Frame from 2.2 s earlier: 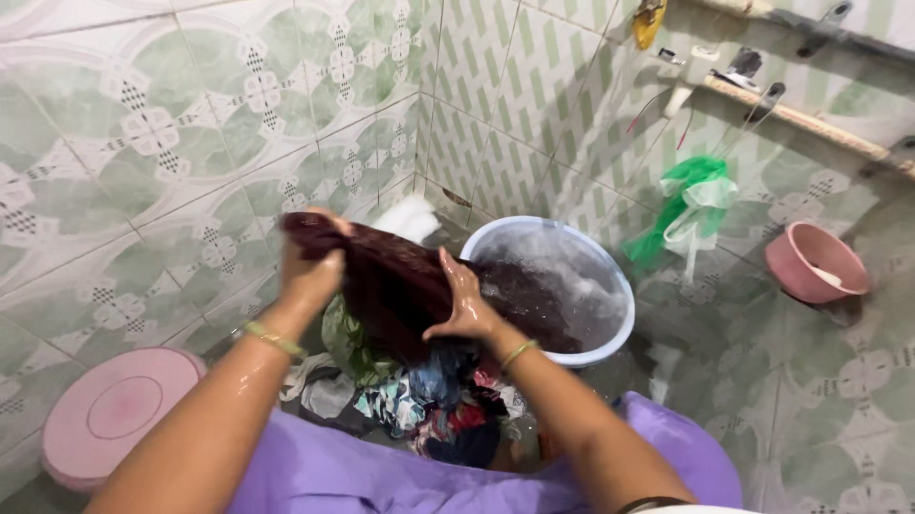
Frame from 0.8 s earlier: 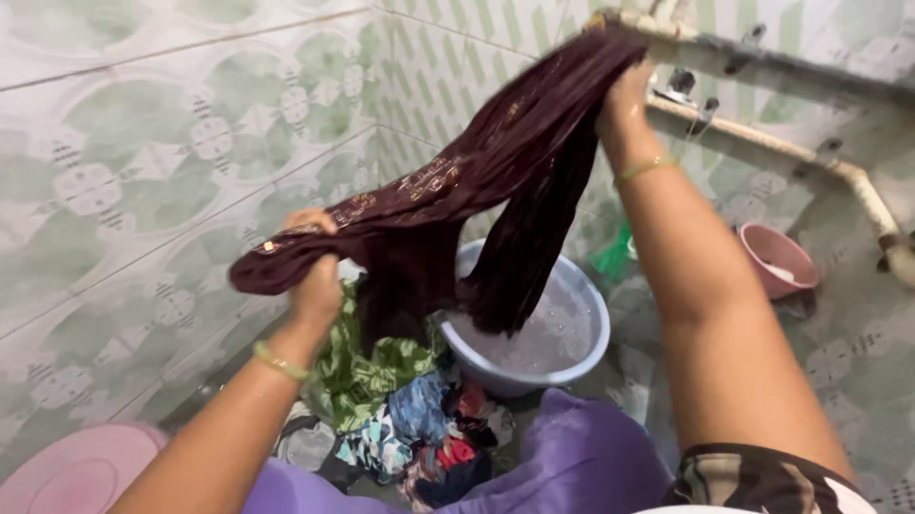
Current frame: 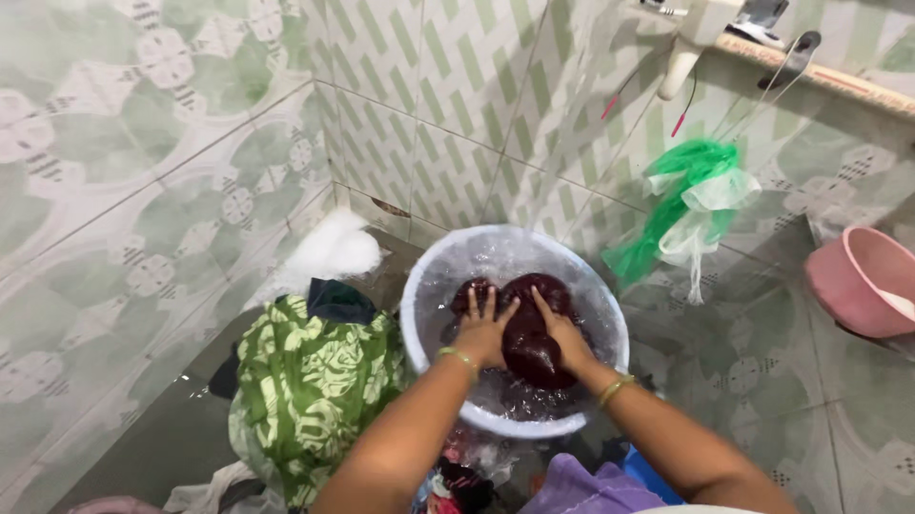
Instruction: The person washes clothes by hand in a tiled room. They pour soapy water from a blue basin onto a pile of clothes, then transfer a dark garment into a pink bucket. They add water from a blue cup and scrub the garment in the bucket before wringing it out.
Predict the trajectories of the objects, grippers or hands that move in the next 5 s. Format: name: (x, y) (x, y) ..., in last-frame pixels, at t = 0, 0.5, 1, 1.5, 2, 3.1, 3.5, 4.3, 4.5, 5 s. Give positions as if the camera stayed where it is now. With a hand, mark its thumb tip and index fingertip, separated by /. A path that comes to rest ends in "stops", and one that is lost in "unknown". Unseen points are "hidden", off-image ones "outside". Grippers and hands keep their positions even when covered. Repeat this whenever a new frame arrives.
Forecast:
maroon garment with gold embroidery: (532, 326) (506, 363) (519, 356) (535, 329) (513, 310) (525, 332) (512, 362) (522, 368) (518, 360) (518, 309)
left hand: (501, 365)/(507, 304) (489, 355)/(490, 336) (521, 370)/(480, 301) (504, 366)/(530, 323) (481, 384)/(488, 353) (510, 375)/(506, 339) (506, 351)/(493, 341) (500, 358)/(509, 334) (488, 359)/(502, 339) (501, 269)/(494, 281)
right hand: (538, 333)/(542, 284) (511, 377)/(498, 344) (512, 325)/(506, 292) (538, 394)/(528, 337) (512, 389)/(499, 362) (530, 342)/(526, 323) (520, 342)/(523, 315) (532, 348)/(529, 319) (530, 345)/(530, 317) (545, 303)/(546, 273)

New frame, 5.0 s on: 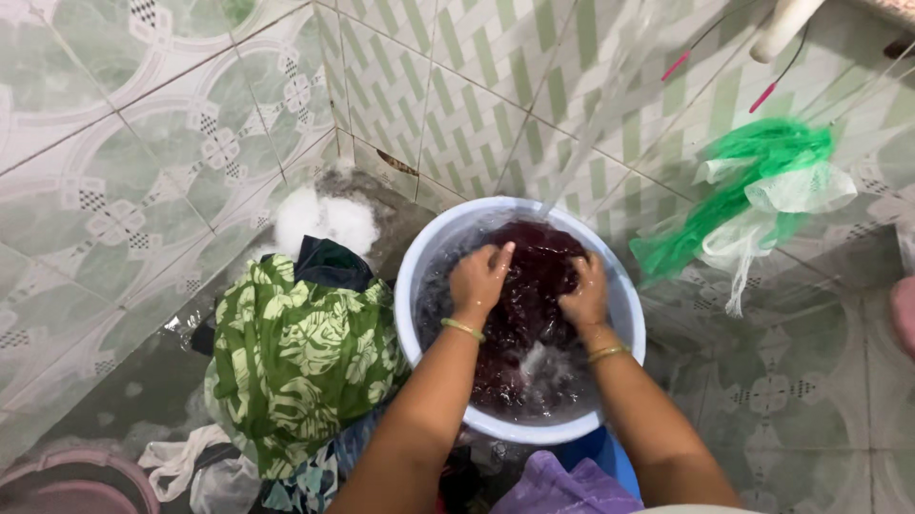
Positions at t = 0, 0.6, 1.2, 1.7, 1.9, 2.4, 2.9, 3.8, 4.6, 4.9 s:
maroon garment with gold embroidery: (532, 293) (514, 349) (530, 294) (515, 334) (501, 314) (533, 310) (643, 364) (513, 330) outside outside
left hand: (517, 248)/(508, 259) (518, 345)/(507, 324) (541, 289)/(526, 289) (512, 336)/(503, 316) (505, 345)/(495, 332) (498, 328)/(499, 299) (581, 373)/(599, 207) (510, 337)/(510, 238) outside outside
right hand: (562, 287)/(566, 255) (533, 331)/(531, 307) (561, 284)/(568, 260) (541, 337)/(538, 322) (539, 334)/(537, 320) (561, 309)/(556, 287) (554, 343)/(565, 315) (410, 369)/(443, 296) (198, 293)/(195, 255) outside

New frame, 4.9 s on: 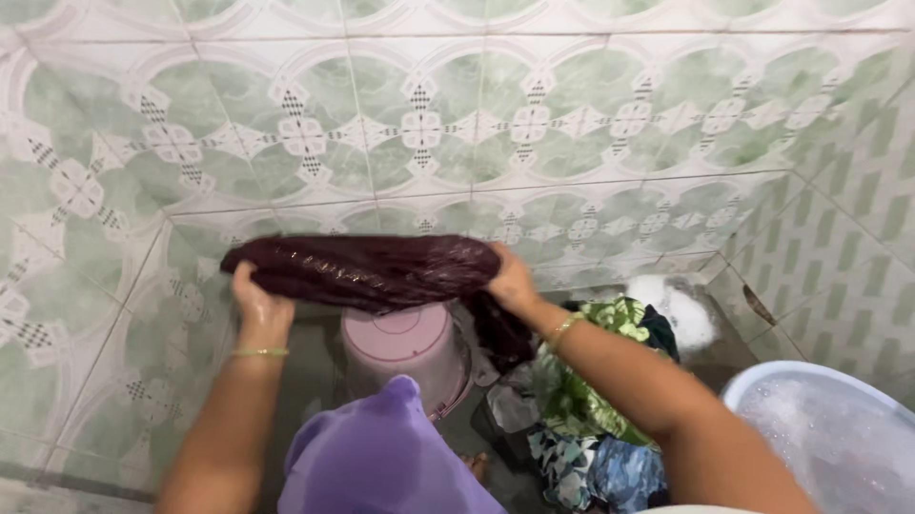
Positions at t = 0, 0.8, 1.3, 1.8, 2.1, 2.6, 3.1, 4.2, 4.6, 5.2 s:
maroon garment with gold embroidery: (375, 271) (383, 308) (437, 308) stops
long plain dark maroon garment: hidden hidden hidden hidden hidden hidden hidden (879, 293) outside (792, 495)
left hand: (253, 260)/(267, 244) (323, 337)/(322, 337) (462, 233)/(457, 213) (568, 450)/(564, 418) (570, 423)/(556, 392) (567, 448)/(558, 384) (560, 463)/(545, 399) (574, 459)/(554, 403) (580, 457)/(556, 397) (696, 458)/(665, 395)
right hand: (471, 276)/(481, 252) (436, 325)/(449, 274) (635, 363)/(630, 328) (853, 507)/(866, 472) outside/(863, 505) (784, 487)/(787, 451) (706, 359)/(723, 363) outside outside outside/(899, 503)

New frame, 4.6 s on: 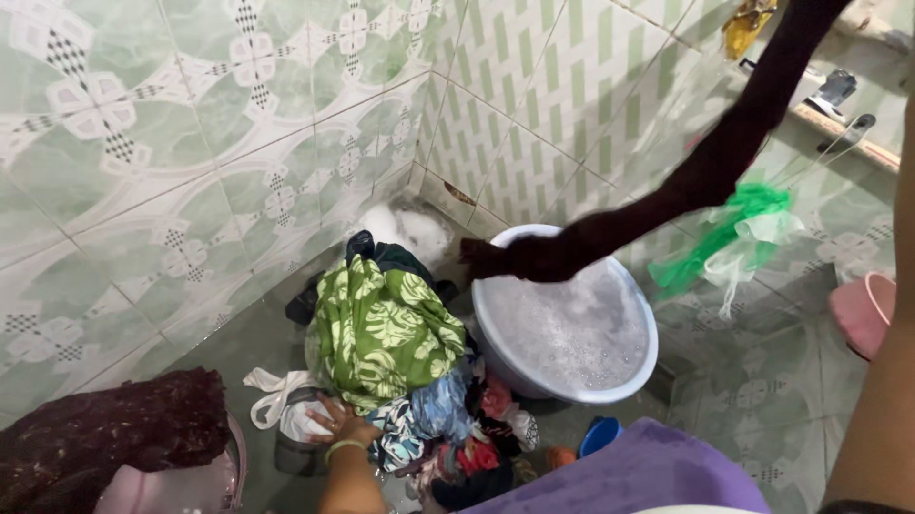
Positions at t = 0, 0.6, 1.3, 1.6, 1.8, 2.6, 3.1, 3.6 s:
long plain dark maroon garment: (693, 183) (527, 346) (568, 342) (623, 321) (613, 322) (543, 356) (542, 324) (543, 335)
left hand: (389, 428)/(341, 392) (461, 370)/(416, 337) (563, 346)/(562, 329) (577, 327)/(580, 309) (552, 305)/(554, 286) (510, 320)/(522, 294) (536, 301)/(530, 291) (541, 337)/(546, 335)
right hand: (782, 41)/(781, 7) (570, 345)/(575, 307) (568, 330)/(567, 317) (666, 285)/(663, 288) (668, 311)/(663, 292) (565, 329)/(561, 322) (551, 337)/(552, 324) (562, 319)/(560, 311)

